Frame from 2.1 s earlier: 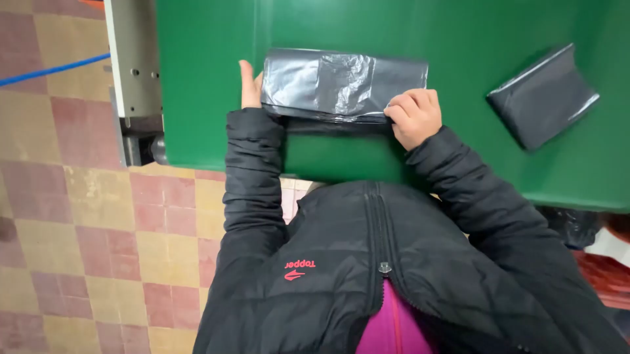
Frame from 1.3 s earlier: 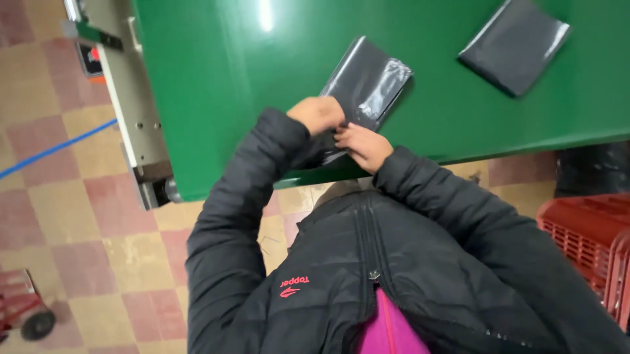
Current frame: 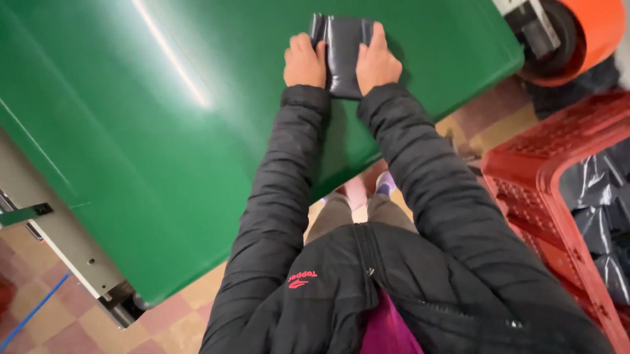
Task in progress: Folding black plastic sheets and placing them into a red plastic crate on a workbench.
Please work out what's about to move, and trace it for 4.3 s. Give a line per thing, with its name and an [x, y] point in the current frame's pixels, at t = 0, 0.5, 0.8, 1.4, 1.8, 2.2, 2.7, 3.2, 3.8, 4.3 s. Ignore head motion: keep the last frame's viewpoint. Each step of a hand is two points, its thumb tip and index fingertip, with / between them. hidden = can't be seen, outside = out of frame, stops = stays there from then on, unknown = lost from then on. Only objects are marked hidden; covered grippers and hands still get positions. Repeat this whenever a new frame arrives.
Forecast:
black plastic sheet: [343, 55] [329, 101] [492, 151] [496, 194] hidden hidden hidden hidden hidden hidden
black plastic sheet: hidden hidden hidden hidden [326, 138] [326, 138] [288, 91] [242, 161] [275, 67] [267, 60]
left hand: [323, 41]/[306, 40] [311, 100]/[312, 85] [430, 165]/[442, 157] [375, 163]/[364, 162] [360, 165]/[348, 174] [348, 175]/[335, 146] [343, 179]/[331, 148] [301, 215]/[300, 207] [219, 41]/[212, 43] [338, 95]/[325, 59]
right hand: [361, 46]/[378, 21] [329, 92]/[339, 25] [516, 162]/[516, 153] [509, 198]/[505, 202] [559, 216]/[553, 222] [449, 128]/[459, 116] [412, 91]/[433, 80] [426, 134]/[419, 129] outside/[347, 3] [318, 9]/outside

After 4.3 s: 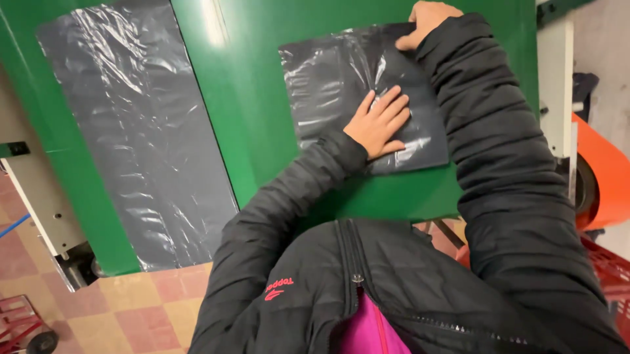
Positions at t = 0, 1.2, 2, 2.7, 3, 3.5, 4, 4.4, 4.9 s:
black plastic sheet: [356, 96] [390, 139] [386, 147] [396, 171] stops
black plastic sheet: [138, 133] [138, 133] [138, 133] [179, 179] [190, 190] [228, 128] [225, 130] [214, 142] [225, 149]
left hand: [403, 145]/[405, 108] [345, 166]/[341, 164] [328, 162]/[309, 150] [220, 236]/[213, 234] [191, 267]/[191, 258] [148, 104]/[147, 99] [168, 115]/[152, 109] [144, 137]/[181, 121] [185, 192]/[171, 181]
right hand: [405, 49]/[419, 21] [377, 185]/[368, 161] [405, 173]/[420, 162] [243, 229]/[223, 219] [279, 254]/[272, 232] [231, 83]/[235, 74] [235, 81]/[233, 63] [210, 153]/[203, 155] [249, 176]/[242, 175]

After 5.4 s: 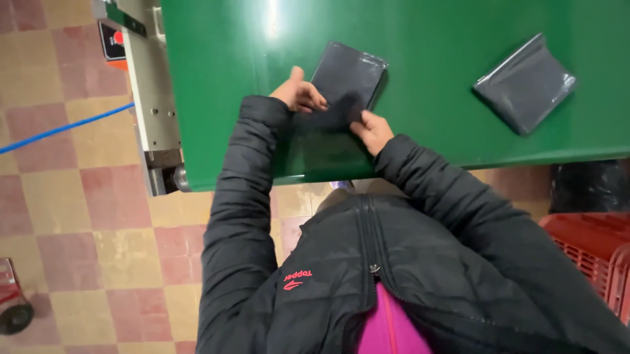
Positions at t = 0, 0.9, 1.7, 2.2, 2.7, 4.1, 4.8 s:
black plastic sheet: [345, 87] [482, 90] [415, 80] [595, 254] [596, 201] hidden hidden
black plastic sheet: hidden hidden hidden hidden hidden [526, 31] [593, 35]
left hand: [322, 109]/[322, 110] [489, 71]/[479, 66] [467, 86]/[472, 67] outside [517, 167]/[515, 160] [477, 153]/[501, 116] [497, 130]/[503, 121]
right hand: [350, 129]/[342, 118] [529, 92]/[563, 84] [498, 99]/[565, 52] outside [580, 297]/[580, 301] [555, 97]/[596, 91] outside/[617, 126]

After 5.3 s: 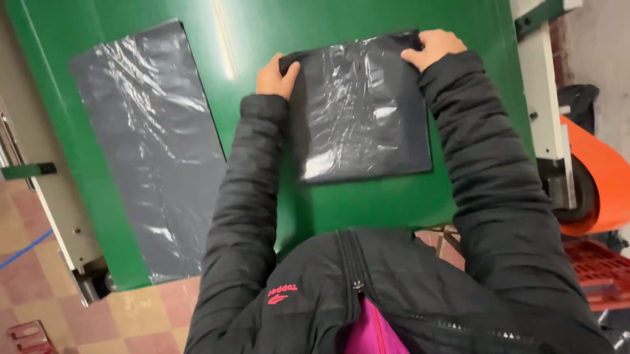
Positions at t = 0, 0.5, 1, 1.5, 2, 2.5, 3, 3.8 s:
black plastic sheet: [360, 108] [356, 108] [378, 134] [383, 135] [427, 127] [402, 130] [398, 168] [398, 168]
black plastic sheet: [153, 152] [153, 152] [153, 152] [153, 152] [153, 152] [153, 152] [188, 203] [181, 223]
left hand: [298, 64]/[290, 59] [411, 161]/[414, 126] [312, 101]/[357, 97] [333, 161]/[318, 139] [397, 158]/[394, 154] [368, 133]/[357, 131] [249, 265]/[223, 241] [178, 267]/[179, 259]
right hand: [402, 51]/[418, 44] [409, 57]/[420, 33] [428, 103]/[428, 101] [439, 143]/[435, 140] [398, 184]/[387, 174] [433, 142]/[429, 138] [268, 246]/[262, 215] [299, 230]/[302, 225]

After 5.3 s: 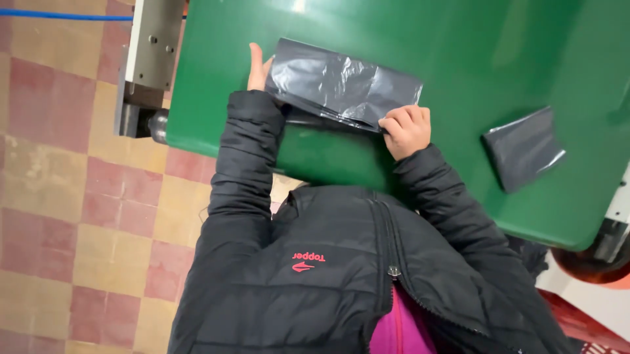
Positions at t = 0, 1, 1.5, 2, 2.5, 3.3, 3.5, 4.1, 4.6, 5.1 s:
black plastic sheet: [343, 87] [374, 123] [377, 125] [500, 126] [443, 101] outside [478, 327] hidden hidden hidden
black plastic sheet: hidden hidden hidden hidden hidden hidden hidden hidden [566, 54] [523, 75]
left hand: [252, 46]/[293, 47] [354, 106]/[340, 104] [391, 109]/[380, 99] [520, 106]/[506, 99] [468, 100]/[454, 82] [552, 215]/[571, 210] [528, 205]/[536, 201] [481, 192]/[468, 194] [454, 194]/[458, 183] [450, 185]/[476, 163]
right hand: [386, 127]/[382, 122] [384, 153]/[382, 136] [378, 150]/[380, 138] [534, 138]/[563, 139] [496, 130]/[531, 117] outside [477, 335]/[482, 331] [561, 276]/[560, 276] [562, 154]/[575, 152] [519, 159]/[538, 160]

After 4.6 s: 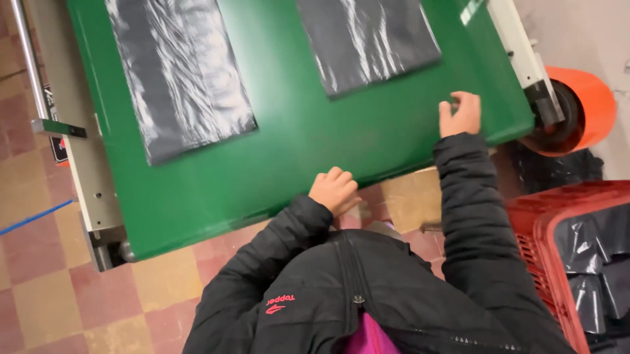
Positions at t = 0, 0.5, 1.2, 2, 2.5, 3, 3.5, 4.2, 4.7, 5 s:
black plastic sheet: [369, 39] [358, 71] [330, 84] [320, 83] [339, 111] [347, 101] [357, 115] [306, 187] stops
black plastic sheet: [182, 74] [182, 74] [182, 74] [182, 74] [182, 74] [182, 74] [182, 74] [182, 74] [150, 227] [189, 189]
left hand: [358, 199]/[350, 189] [359, 191]/[358, 163] [270, 95]/[268, 91] [363, 115]/[355, 82] [268, 119]/[301, 116] [317, 150]/[314, 142] [325, 115]/[333, 131] [262, 251]/[231, 216] [209, 265]/[204, 254] [183, 202]/[181, 197]
right hand: [441, 104]/[451, 96] [431, 126]/[452, 115] [402, 77]/[398, 69] [353, 46]/[356, 24] [398, 122]/[391, 115] [374, 128]/[368, 119] [368, 156]/[365, 150] [288, 237]/[267, 218] [270, 239]/[269, 235] [294, 172]/[301, 170]

